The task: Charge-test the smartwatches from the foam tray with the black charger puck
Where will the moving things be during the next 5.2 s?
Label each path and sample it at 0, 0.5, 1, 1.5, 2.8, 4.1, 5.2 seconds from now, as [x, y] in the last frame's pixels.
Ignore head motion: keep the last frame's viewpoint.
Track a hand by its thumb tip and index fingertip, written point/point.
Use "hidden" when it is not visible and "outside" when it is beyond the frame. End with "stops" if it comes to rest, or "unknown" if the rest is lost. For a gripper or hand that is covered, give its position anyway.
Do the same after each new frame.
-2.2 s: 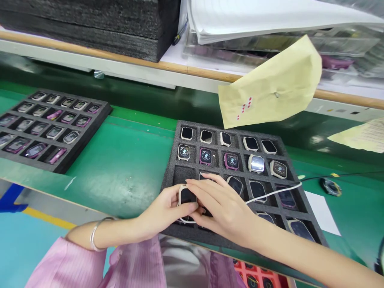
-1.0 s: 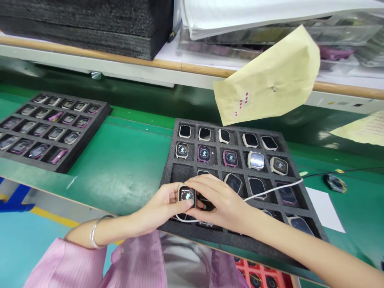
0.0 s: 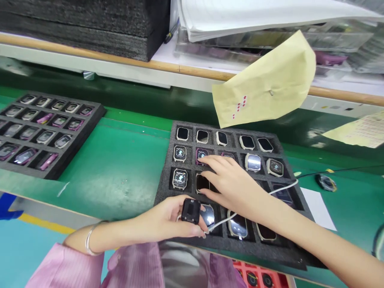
black charger puck with white cable: [191, 211] [199, 204] hidden hidden [213, 216] hidden hidden
silver smartwatch: [203, 182] [211, 181] [206, 199] [208, 195] [207, 184] stops
silver smartwatch: hidden hidden hidden hidden [233, 188] [224, 197] [226, 200]
left hand: [209, 231]/[209, 216] [215, 227]/[215, 204] [222, 209]/[219, 201] [223, 204]/[222, 200] [229, 251]/[228, 221] [242, 206]/[236, 199] [242, 207]/[238, 206]
right hand: [200, 186]/[200, 180] [213, 190]/[211, 179] [209, 205]/[205, 194] [209, 206]/[207, 189] [227, 191]/[233, 187] [223, 204]/[218, 186] [223, 208]/[223, 188]

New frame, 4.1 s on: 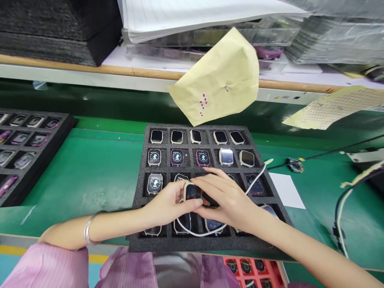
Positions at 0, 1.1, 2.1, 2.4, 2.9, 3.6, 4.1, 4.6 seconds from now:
black charger puck with white cable: hidden hidden [194, 194] [216, 192] hidden hidden hidden hidden
silver smartwatch: [193, 194] [192, 197] [207, 182] stops
silver smartwatch: [229, 182] [229, 182] [231, 186] [230, 185] [221, 197] [218, 198] [219, 200] [220, 209]
left hand: [208, 201]/[205, 194] [207, 202]/[206, 201] [209, 209]/[208, 195] [231, 215]/[227, 195] [234, 225]/[229, 196] [239, 206]/[226, 200] [237, 207]/[228, 203] [241, 223]/[230, 214]
right hand: [193, 201]/[187, 184] [192, 205]/[191, 186] [234, 189]/[226, 180] [233, 192]/[229, 179] [224, 206]/[220, 187] [216, 203]/[214, 190] [217, 209]/[215, 192] [216, 218]/[215, 199]

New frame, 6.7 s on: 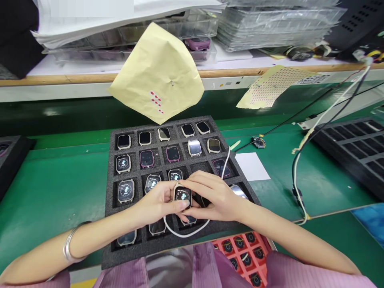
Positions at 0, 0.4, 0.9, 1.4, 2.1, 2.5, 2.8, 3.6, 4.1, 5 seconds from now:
black charger puck with white cable: hidden hidden hidden hidden [182, 187] [202, 185] [200, 183] [200, 186] [197, 188] [199, 179]
silver smartwatch: [183, 196] [182, 193] [184, 192] [181, 191] [200, 172] stops
purple smartwatch: [221, 167] [221, 167] [221, 167] [221, 167] [223, 169] [225, 169] [223, 168] [230, 170] [206, 192] [212, 178]
left hand: [195, 202]/[195, 194] [190, 196]/[194, 186] [192, 198]/[195, 190] [193, 199]/[195, 186] [192, 190]/[195, 187] [220, 200]/[214, 183] [218, 202]/[213, 182] [215, 208]/[211, 185] [220, 209]/[216, 189] [203, 165]/[218, 183]
right hand: [184, 210]/[179, 185] [186, 204]/[178, 178] [186, 204]/[174, 176] [182, 204]/[172, 179] [209, 178]/[198, 164] [232, 176]/[218, 163] [227, 175]/[224, 164] [226, 178]/[223, 166] [204, 203]/[202, 183] [209, 189]/[207, 167]

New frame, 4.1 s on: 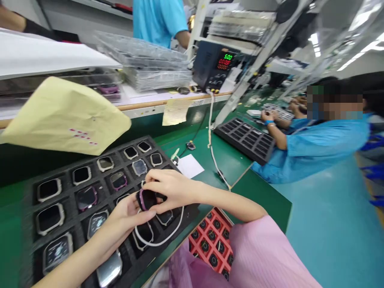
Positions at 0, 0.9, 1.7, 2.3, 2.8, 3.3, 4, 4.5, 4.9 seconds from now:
black charger puck with white cable: [139, 199] [138, 190] hidden hidden hidden hidden [144, 202] [158, 247] [173, 239]
purple smartwatch: [148, 199] [147, 185] [142, 198] [142, 197] [144, 197] [147, 210] [162, 174] stops
left hand: [158, 208]/[157, 193] [137, 177]/[156, 186] [150, 195]/[154, 195] [151, 194]/[152, 196] [151, 196]/[156, 191] [151, 211]/[165, 205] [162, 212]/[155, 201] [174, 260]/[171, 238] [187, 247]/[179, 225]
right hand: [151, 210]/[146, 193] [148, 195]/[141, 177] [152, 203]/[135, 196] unknown

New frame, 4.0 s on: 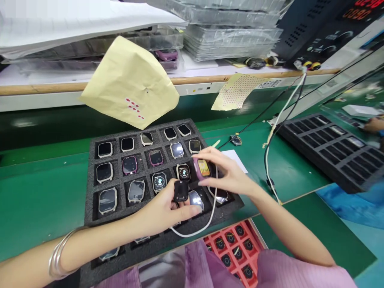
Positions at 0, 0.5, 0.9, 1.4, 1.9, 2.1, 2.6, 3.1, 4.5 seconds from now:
black charger puck with white cable: [181, 191] [190, 242] [206, 240] [196, 233] hidden hidden hidden hidden [179, 224]
silver smartwatch: [220, 193] [225, 195] [225, 202] [213, 244] [203, 240] [202, 245] [206, 250] [208, 250] [217, 201]
left hand: [200, 209]/[191, 193] [208, 266]/[203, 238] [223, 259]/[213, 228] [227, 277]/[215, 225] [214, 238]/[213, 232] [213, 243]/[212, 236] [213, 246]/[213, 244] [215, 247]/[216, 240] [188, 233]/[195, 222]
right hand: [197, 183]/[192, 159] [224, 190]/[216, 184] [223, 208]/[217, 190] [209, 257]/[201, 226] [203, 244]/[195, 225] [202, 247]/[197, 230] [203, 267]/[195, 230] [204, 268]/[196, 228] [214, 208]/[201, 201]

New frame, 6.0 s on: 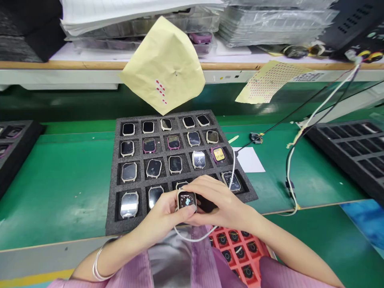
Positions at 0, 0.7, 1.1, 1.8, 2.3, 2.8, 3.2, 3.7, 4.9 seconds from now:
black charger puck with white cable: hidden hidden hidden [171, 200] [157, 193] hidden hidden hidden [153, 224]
silver smartwatch: [187, 201] [189, 204] [191, 205] [211, 186] hidden hidden hidden [198, 181] [198, 181]
silver smartwatch: [182, 185] [182, 185] [182, 185] [182, 185] [183, 192] [162, 197] [161, 197] [160, 200] hidden
left hand: [199, 207]/[202, 203] [202, 210]/[202, 208] [202, 210]/[203, 208] [186, 216]/[185, 200] [171, 209]/[172, 193] [171, 213]/[174, 193] [171, 199]/[173, 192] [167, 204]/[172, 200] [161, 240]/[166, 221]
right hand: [187, 215]/[182, 191] [189, 220]/[185, 192] [190, 221]/[188, 194] [213, 192]/[206, 179] [185, 198]/[181, 188] [165, 202]/[156, 192] [163, 200]/[153, 192] [163, 212]/[152, 189] [160, 202]/[157, 189]

